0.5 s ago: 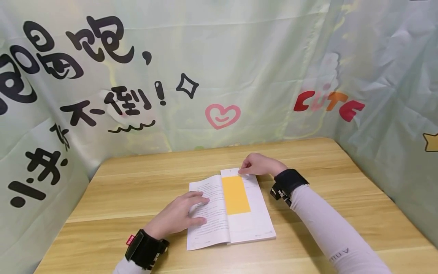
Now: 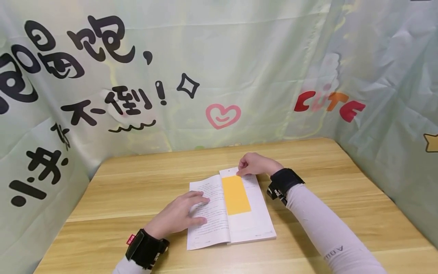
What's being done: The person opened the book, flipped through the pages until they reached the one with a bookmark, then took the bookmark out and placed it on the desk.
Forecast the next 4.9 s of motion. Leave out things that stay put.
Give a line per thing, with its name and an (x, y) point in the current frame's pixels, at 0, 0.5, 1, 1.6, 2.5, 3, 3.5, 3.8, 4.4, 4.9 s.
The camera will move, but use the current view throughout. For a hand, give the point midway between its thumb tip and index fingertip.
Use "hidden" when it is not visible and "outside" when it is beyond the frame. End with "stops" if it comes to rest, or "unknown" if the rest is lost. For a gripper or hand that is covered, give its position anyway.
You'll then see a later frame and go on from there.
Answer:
yellow and white bookmark: (237, 196) (237, 195) (238, 195) (246, 192) (264, 189) (277, 187) (285, 190) (286, 192) stops
right hand: (243, 174) (240, 173) (239, 171) (245, 168) (264, 164) (279, 163) (288, 168) (289, 171) (289, 172) (282, 177)

